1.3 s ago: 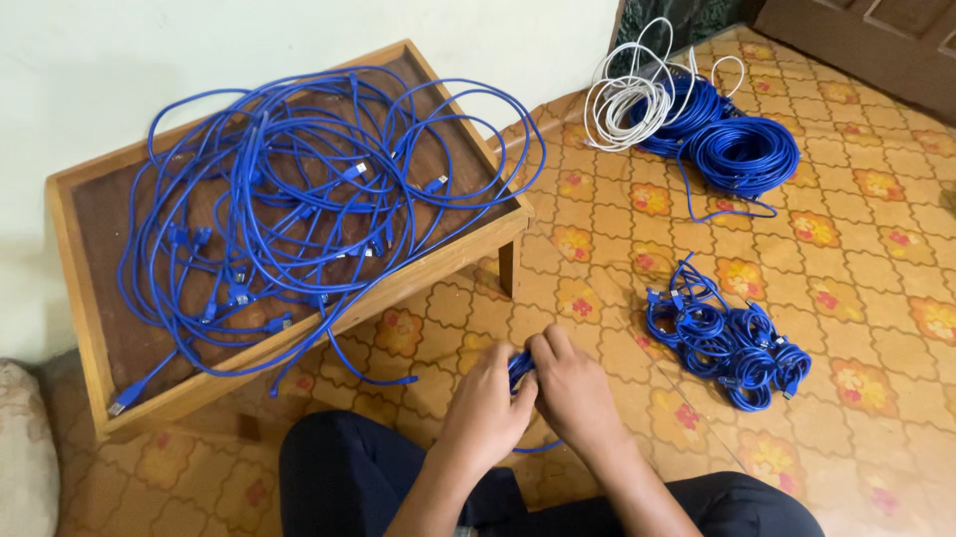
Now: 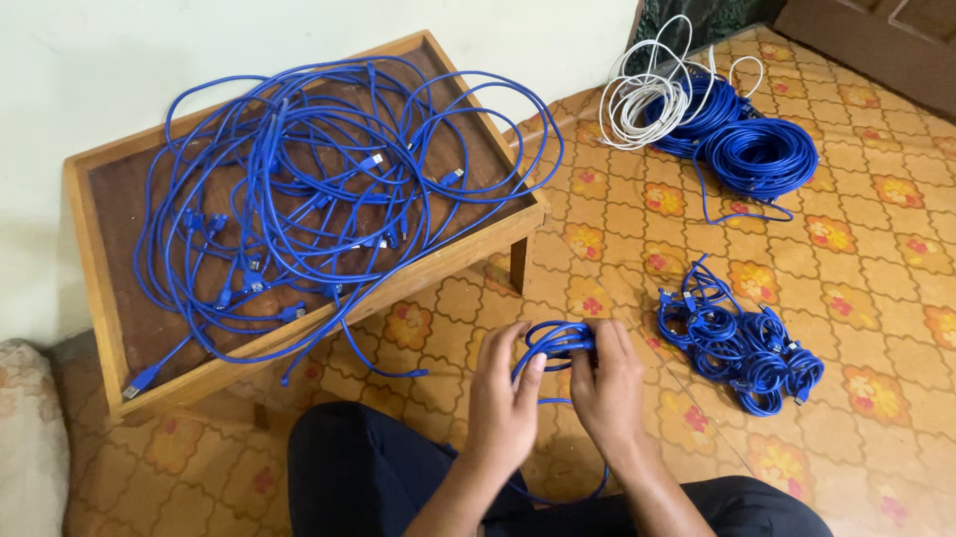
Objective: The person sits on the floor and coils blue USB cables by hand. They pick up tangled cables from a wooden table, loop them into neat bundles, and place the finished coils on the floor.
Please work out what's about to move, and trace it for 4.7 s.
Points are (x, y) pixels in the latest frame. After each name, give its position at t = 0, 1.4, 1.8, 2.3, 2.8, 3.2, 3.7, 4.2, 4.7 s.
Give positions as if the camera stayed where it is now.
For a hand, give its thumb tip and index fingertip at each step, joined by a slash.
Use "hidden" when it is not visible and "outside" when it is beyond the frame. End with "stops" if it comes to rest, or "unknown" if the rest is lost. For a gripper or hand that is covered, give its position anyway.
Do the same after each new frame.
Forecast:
blue USB cable: (557, 346) (540, 352) (533, 368) (561, 366) (547, 376) (536, 377) (540, 398) (568, 368) (554, 356)
left hand: (540, 353)/(524, 323) (538, 354)/(529, 366) (551, 365)/(541, 368) (565, 389)/(551, 387) (567, 395)/(557, 412) (544, 374)/(537, 399) (532, 370)/(538, 405) (586, 417)/(555, 342) (555, 381)/(540, 361)
right hand: (578, 342)/(581, 328) (540, 363)/(557, 323) (542, 369)/(536, 337) (563, 356)/(564, 366) (547, 373)/(541, 382) (551, 380)/(549, 320) (556, 383)/(534, 364) (565, 351)/(561, 360) (558, 355)/(544, 356)

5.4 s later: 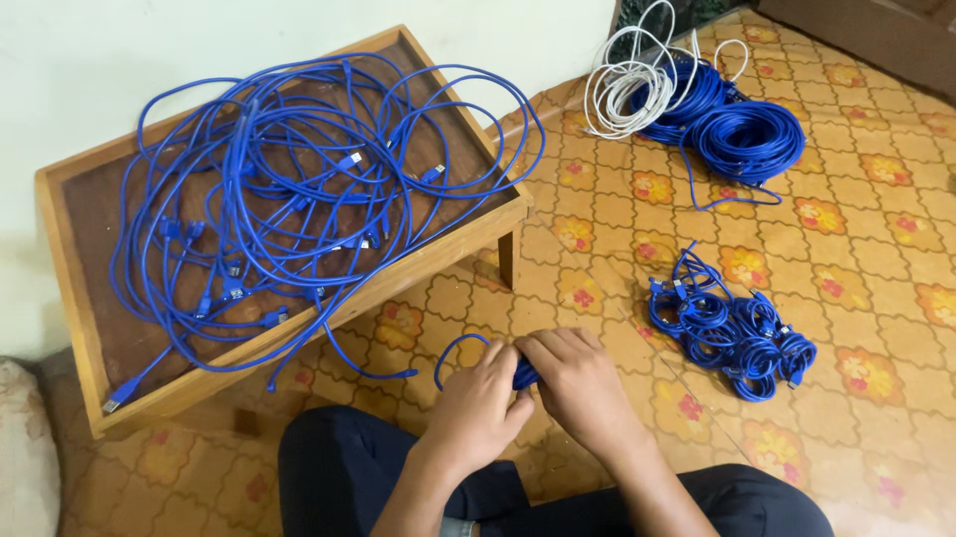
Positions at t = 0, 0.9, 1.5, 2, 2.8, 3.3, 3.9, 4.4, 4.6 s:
blue USB cable: (523, 371) (530, 365) (539, 365) (518, 370) (549, 360) (542, 363) (548, 363) (531, 373) (527, 377)
left hand: (528, 393)/(510, 366) (536, 382)/(518, 349) (548, 382)/(537, 367) (536, 379)/(518, 339) (557, 386)/(551, 384) (549, 379)/(551, 381) (572, 427)/(568, 370) (538, 395)/(533, 391) (549, 404)/(539, 393)
right hand: (531, 380)/(517, 341) (542, 365)/(543, 348) (548, 347)/(543, 349) (527, 377)/(510, 327) (548, 348)/(538, 333) (560, 354)/(543, 331) (546, 332)/(535, 330) (554, 376)/(528, 332) (554, 376)/(523, 340)

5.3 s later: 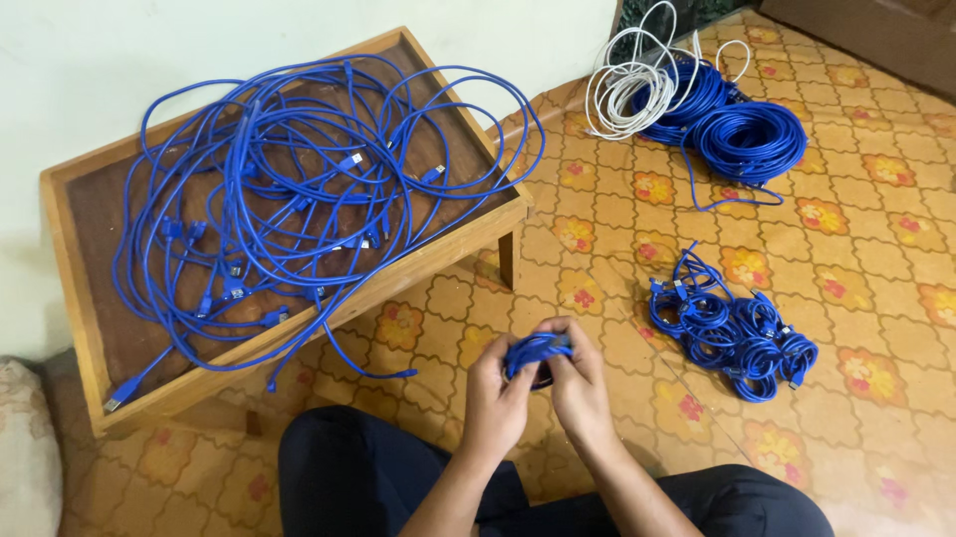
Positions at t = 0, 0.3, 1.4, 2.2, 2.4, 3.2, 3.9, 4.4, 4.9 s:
blue USB cable: (536, 354) (525, 350) (520, 336) (532, 355) (556, 329) (518, 337) (544, 331) (526, 327) (530, 389)
left hand: (535, 357)/(526, 352) (516, 354)/(510, 344) (523, 347)/(521, 336) (545, 372)/(534, 343) (548, 359)/(523, 330) (515, 352)/(502, 343) (523, 339)/(518, 318) (517, 351)/(509, 350) (506, 384)/(523, 386)
right hand: (546, 350)/(535, 336) (538, 356)/(532, 325) (542, 352)/(529, 317) (549, 355)/(530, 325) (573, 326)/(565, 301) (527, 350)/(521, 305) (559, 321)/(561, 313) (536, 332)/(531, 333) (571, 390)/(529, 306)

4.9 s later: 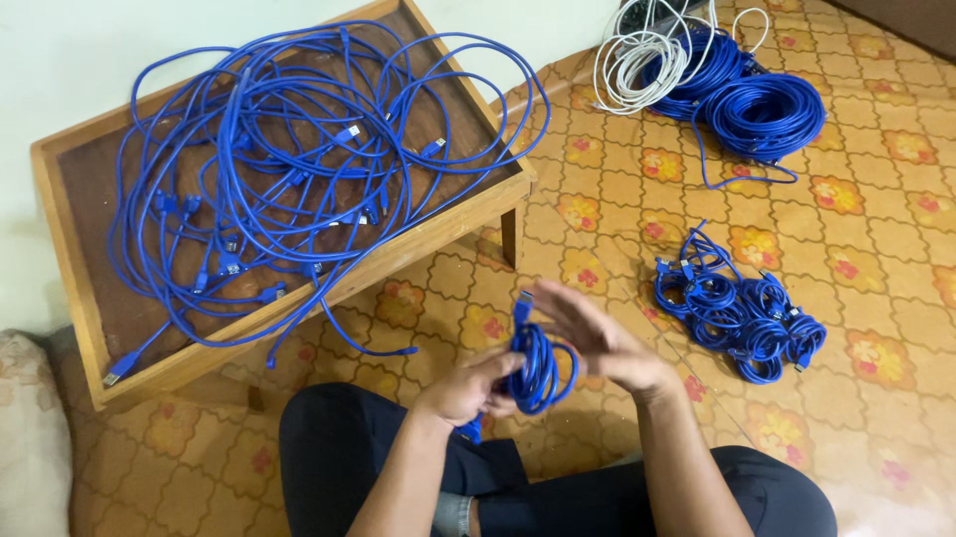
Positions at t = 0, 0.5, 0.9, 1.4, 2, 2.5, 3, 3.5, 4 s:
blue USB cable: (536, 368) (547, 350) (546, 325) (571, 311) (547, 323) (543, 315) (513, 335) (545, 322) (532, 304)
left hand: (512, 362)/(529, 365) (526, 344)/(537, 373) (512, 342)/(529, 365) (507, 396)/(525, 367) (540, 355)/(509, 347) (535, 349)/(525, 330) (503, 340)/(480, 299) (535, 343)/(529, 308) (523, 314)/(507, 283)
right hand: (580, 370)/(539, 284) (541, 326)/(538, 321) (560, 315)/(552, 303) (581, 303)/(580, 307) (559, 315)/(561, 304) (554, 319)/(570, 299) (534, 343)/(533, 322) (553, 313)/(558, 293) (550, 309)/(548, 294)

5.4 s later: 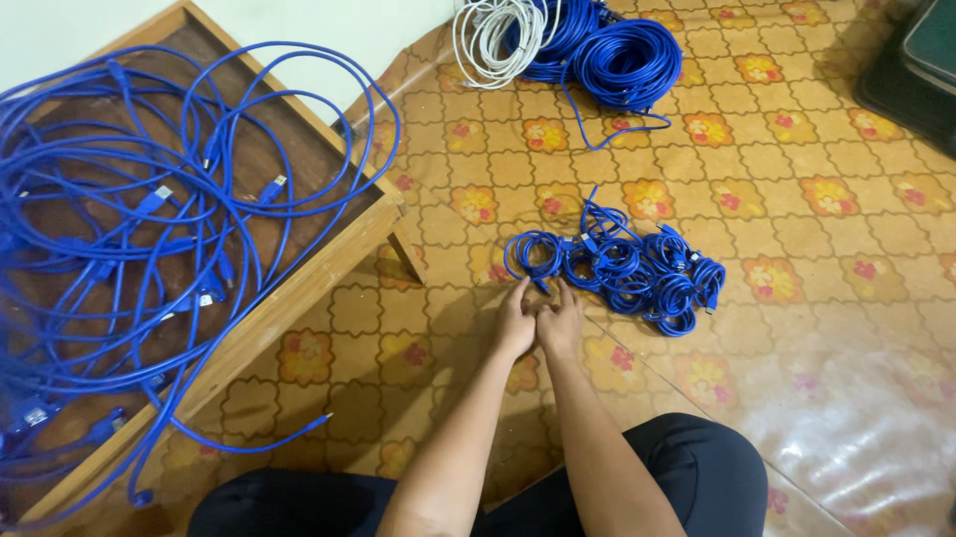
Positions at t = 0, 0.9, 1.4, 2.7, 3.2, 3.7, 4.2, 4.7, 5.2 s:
blue USB cable: hidden (277, 305) (277, 305) (410, 291) (433, 310) (515, 279) (441, 314) (475, 298) (511, 284)
left hand: (533, 306)/(529, 274) (323, 408)/(326, 395) (247, 455)/(235, 449) (315, 415)/(345, 388) (382, 404)/(401, 423) (455, 448)/(444, 448) (414, 359)/(434, 343) (471, 397)/(479, 390) (453, 378)/(464, 372)
right hand: (546, 304)/(560, 273) (390, 379)/(375, 365) (248, 421)/(234, 401) (426, 386)/(410, 380) (434, 420)/(408, 366) (517, 321)/(490, 312) (433, 430)/(433, 440) (486, 343)/(458, 318) (521, 320)/(507, 329)

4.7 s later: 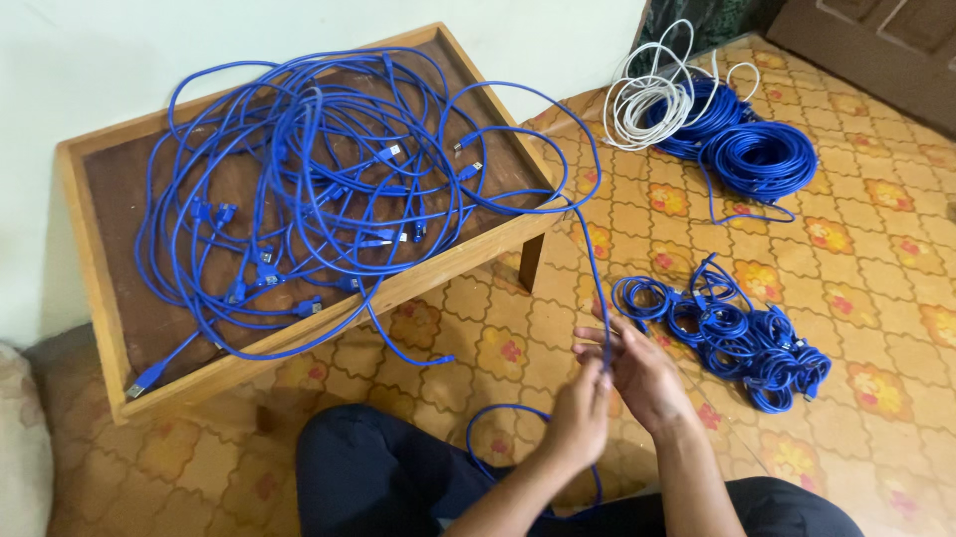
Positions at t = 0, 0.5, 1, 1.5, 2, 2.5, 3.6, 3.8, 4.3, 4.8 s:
blue USB cable: (602, 306) (630, 305) (577, 275) (597, 245) (673, 252) (692, 252) (702, 270) (672, 262) (564, 233) (534, 324)
left hand: (607, 376)/(609, 374) (582, 362)/(587, 363) (586, 280)/(596, 280) (583, 265)/(577, 264) (561, 248)/(562, 190) (534, 229)/(508, 188) (446, 198)/(444, 174) (411, 186)/(407, 158) (512, 257)/(508, 244) (524, 240)/(545, 252)
right hand: (630, 335)/(600, 312) (652, 329)/(637, 334) (597, 357)/(582, 365) (593, 247)/(581, 253) (692, 256)/(673, 267) (716, 255)/(697, 269) (727, 314)/(719, 308) (685, 306)/(714, 285) (561, 249)/(571, 236) (535, 343)/(544, 344)

